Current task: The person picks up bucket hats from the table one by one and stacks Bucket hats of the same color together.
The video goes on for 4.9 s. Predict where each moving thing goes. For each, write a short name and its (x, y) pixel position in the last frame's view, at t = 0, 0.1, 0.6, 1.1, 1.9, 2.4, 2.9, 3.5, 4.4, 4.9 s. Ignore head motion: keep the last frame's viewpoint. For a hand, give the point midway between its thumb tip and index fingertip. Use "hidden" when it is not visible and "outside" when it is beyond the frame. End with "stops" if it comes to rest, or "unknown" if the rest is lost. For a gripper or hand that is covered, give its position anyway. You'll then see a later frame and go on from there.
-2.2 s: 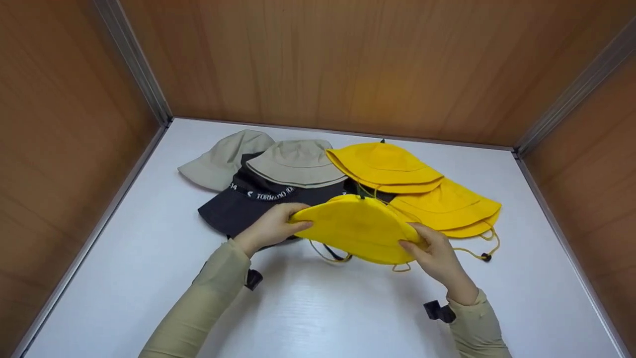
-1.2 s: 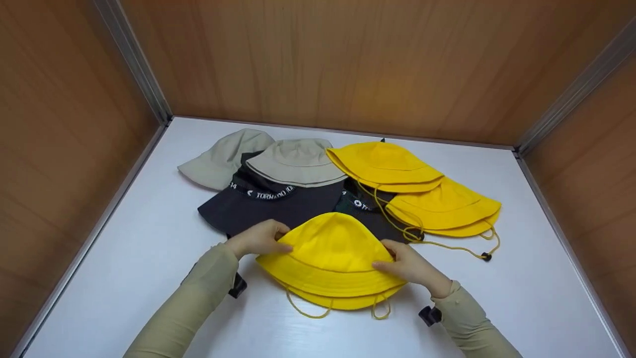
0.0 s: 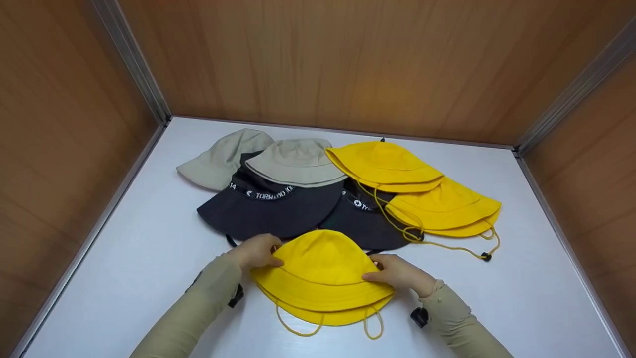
left hand: (279, 257) (279, 257) (279, 259) (280, 254) (296, 272) stops
right hand: (357, 272) (358, 272) (360, 274) (363, 270) (389, 225) (417, 186) (411, 187) (404, 180) (401, 177) (408, 175)

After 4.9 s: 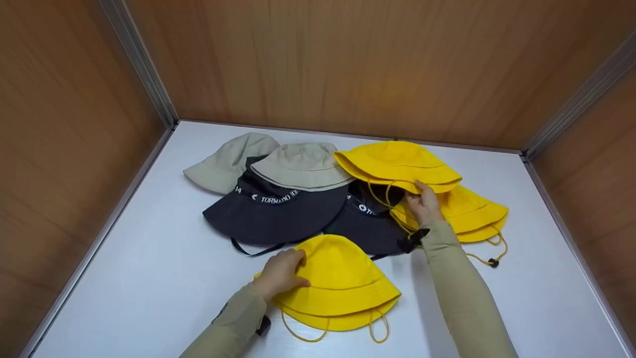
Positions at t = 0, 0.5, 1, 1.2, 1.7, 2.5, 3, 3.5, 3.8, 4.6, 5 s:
yellow bucket hat: (397, 165) (401, 165) (393, 188) (388, 202) (373, 222) (374, 222) (370, 228) (371, 229) (373, 233) (369, 240) (352, 253)
left hand: (303, 276) (304, 245) (303, 217) (309, 214) (321, 221) (333, 223) (339, 231) (342, 233) (342, 234) (318, 232) (301, 241)
right hand: (413, 180) (425, 184) (424, 208) (421, 219) (408, 232) (405, 237) (432, 221) (411, 209) (407, 212) (409, 228) (393, 243)

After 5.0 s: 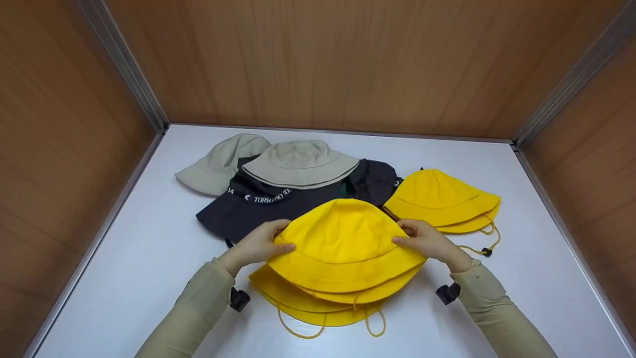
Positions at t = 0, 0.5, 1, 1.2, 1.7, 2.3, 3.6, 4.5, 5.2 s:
yellow bucket hat: (345, 249) (330, 269) (329, 276) (327, 276) (324, 280) (326, 279) (331, 277) (330, 283) (330, 283)
left hand: (294, 239) (282, 254) (275, 257) (275, 258) (274, 260) (273, 263) (276, 258) (280, 257) (289, 262)
right hand: (386, 237) (374, 256) (369, 264) (368, 265) (367, 270) (368, 269) (375, 268) (447, 216) (475, 216)

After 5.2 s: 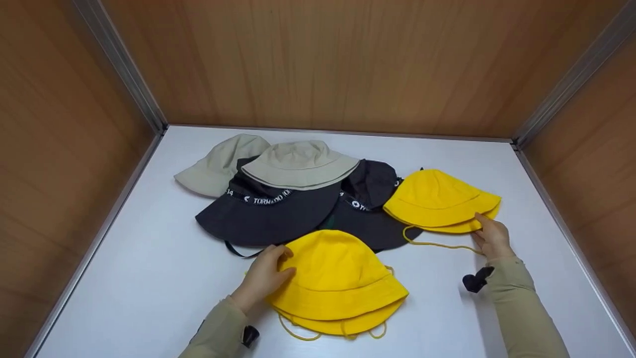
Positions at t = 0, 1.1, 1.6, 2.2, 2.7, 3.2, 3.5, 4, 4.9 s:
yellow bucket hat: (442, 201) (441, 199) (448, 188) (424, 186) (395, 208) (370, 225) (366, 228) (360, 237) (354, 247)
left hand: (289, 263) (292, 266) (293, 265) (304, 257) (324, 243) (337, 237) (343, 245) (340, 245) (333, 258)
right hand: (476, 217) (465, 210) (474, 199) (454, 192) (427, 204) (404, 215) (400, 215) (396, 226) (394, 210)

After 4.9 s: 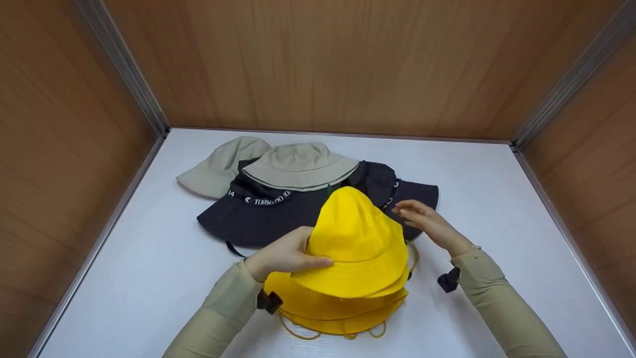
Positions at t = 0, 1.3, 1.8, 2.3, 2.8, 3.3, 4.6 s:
yellow bucket hat: (354, 244) (343, 257) (337, 268) (333, 275) stops
left hand: (333, 256) (294, 258) (283, 262) (281, 268) (279, 268) (278, 268) (273, 266)
right hand: (394, 210) (389, 247) (380, 260) (374, 268) stops

